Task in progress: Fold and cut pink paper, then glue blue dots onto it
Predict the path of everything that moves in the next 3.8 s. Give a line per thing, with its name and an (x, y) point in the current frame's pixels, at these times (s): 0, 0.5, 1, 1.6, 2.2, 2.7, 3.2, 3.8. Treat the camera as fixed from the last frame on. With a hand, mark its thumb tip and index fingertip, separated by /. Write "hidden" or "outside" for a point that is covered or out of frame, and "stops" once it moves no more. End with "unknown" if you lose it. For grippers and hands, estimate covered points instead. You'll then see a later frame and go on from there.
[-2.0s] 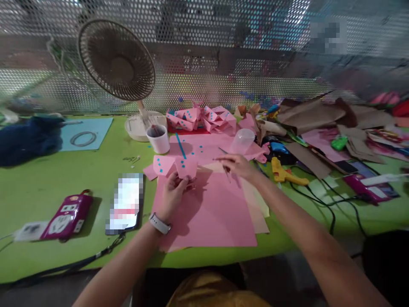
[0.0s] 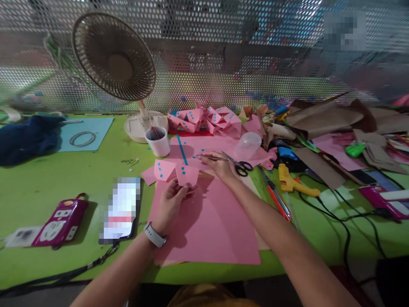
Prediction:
metal tweezers: (213, 158) (212, 158) (213, 158) (216, 156) (204, 172) (207, 174) (215, 169) (209, 174)
small blue paper dot: (194, 158) (194, 158) (194, 157) (194, 154) (179, 176) (180, 177) (182, 178) (185, 180)
right hand: (201, 158)/(201, 156) (201, 158)/(201, 157) (202, 157)/(201, 157) (206, 155)/(204, 155) (192, 176)/(191, 173) (191, 177)/(190, 174) (200, 161)/(195, 158) (191, 172)/(190, 168)

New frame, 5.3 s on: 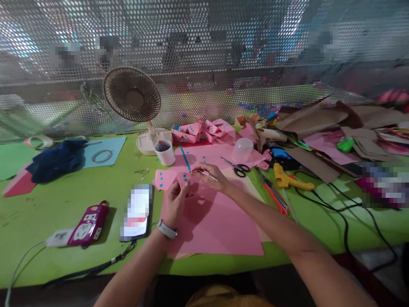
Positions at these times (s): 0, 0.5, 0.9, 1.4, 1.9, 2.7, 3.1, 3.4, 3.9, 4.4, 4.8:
metal tweezers: (208, 174) (236, 137) (252, 108) (228, 134) (209, 154) stops
folded pink paper with blue dots: (174, 180) (201, 133) (232, 100) (226, 118) stops
pink paper sheet: (212, 217) (212, 217) (212, 217) (212, 217) (212, 217) (210, 216) (210, 217) (211, 211) (210, 212) (209, 213) (204, 200)
small blue paper dot: hidden (211, 143) (236, 108) hidden hidden hidden hidden hidden hidden hidden hidden
left hand: (190, 183)/(192, 181) (190, 183)/(193, 183) (200, 189)/(203, 189) (203, 190)/(205, 191) (206, 196)/(208, 195) (204, 191)/(202, 183) (209, 253)/(215, 225) (202, 244)/(211, 239) (199, 238)/(204, 236) (210, 261)/(205, 217) (206, 234)/(202, 204)
right hand: (193, 173)/(190, 174) (220, 131)/(218, 130) (246, 99)/(242, 97) (219, 129)/(216, 124) (216, 156)/(219, 155) (231, 275)/(218, 220) (232, 243)/(223, 235) (229, 236)/(226, 235) (235, 232)/(228, 227) (232, 265)/(221, 223) (223, 233)/(214, 208)

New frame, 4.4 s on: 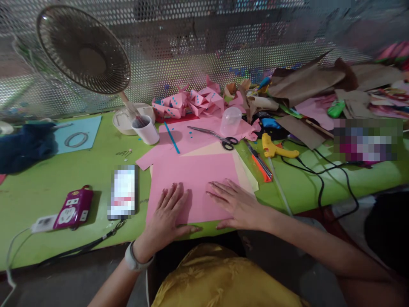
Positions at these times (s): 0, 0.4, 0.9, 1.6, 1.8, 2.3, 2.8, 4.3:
pink paper sheet: (195, 187) (190, 175) (189, 172) (190, 174) (189, 173) (188, 171) (186, 168) (181, 167)
left hand: (196, 228)/(191, 191) (193, 206)/(188, 180) (185, 196)/(187, 181) (182, 195)/(183, 202) (183, 192)/(177, 205) (182, 202)/(191, 186) (180, 199)/(183, 179) (173, 197)/(181, 179)
right hand: (217, 228)/(207, 195) (209, 204)/(201, 182) (215, 195)/(208, 183) (220, 178)/(224, 149) (207, 197)/(201, 172) (204, 198)/(200, 175) (205, 203)/(200, 177) (203, 192)/(201, 171)

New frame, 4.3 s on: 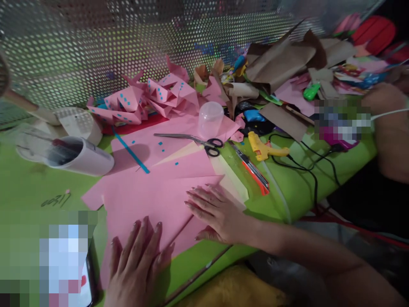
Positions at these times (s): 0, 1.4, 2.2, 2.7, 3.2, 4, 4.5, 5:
pink paper sheet: (157, 203) (159, 203) (158, 201) (156, 199) (160, 204) (162, 212) stops
left hand: (154, 253)/(159, 228) (162, 251)/(159, 225) (160, 252)/(163, 228) (160, 253)/(163, 228) (164, 252)/(165, 229) (171, 260)/(165, 231) (187, 261)/(168, 222) (205, 275)/(174, 225)
right hand: (196, 241)/(186, 205) (193, 240)/(184, 203) (195, 236)/(187, 199) (197, 219)/(194, 187) (206, 200)/(211, 169) (178, 250)/(170, 201) (180, 241)/(171, 200) (181, 244)/(170, 201)

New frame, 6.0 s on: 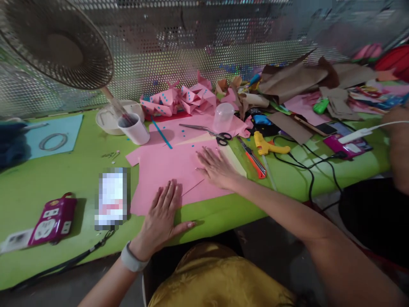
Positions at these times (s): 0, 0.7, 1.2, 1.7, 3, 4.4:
pink paper sheet: (174, 172) (178, 172) (176, 172) (173, 173) (176, 150) (189, 166)
left hand: (193, 224)/(184, 186) (221, 221)/(201, 176) (215, 227)/(195, 187) (185, 248)/(168, 208) (157, 183)/(155, 180) (162, 188)/(161, 193)
right hand: (197, 170)/(197, 153) (210, 160)/(211, 146) (210, 161)/(211, 147) (199, 163)/(201, 152) (219, 159)/(217, 158) (220, 160)/(206, 165)

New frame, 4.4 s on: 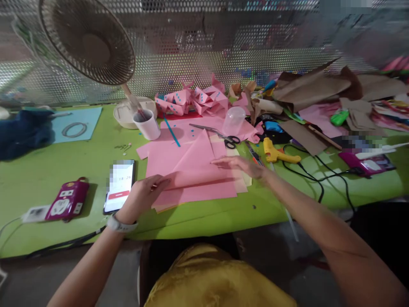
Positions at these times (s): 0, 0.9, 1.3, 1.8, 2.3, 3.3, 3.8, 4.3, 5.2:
pink paper sheet: (195, 165) (189, 162) (188, 161) (195, 158) stops
left hand: (168, 183)/(166, 188) (166, 171)/(162, 178) (168, 172)/(167, 155) (198, 199)/(196, 170) stops
right hand: (226, 162)/(212, 166) (206, 158)/(215, 164) (206, 158)/(213, 162) (209, 156)/(214, 161) (209, 159)/(216, 161) (216, 159)/(216, 156) (209, 163)/(210, 153) (211, 162)/(209, 155) (214, 162)/(218, 149)

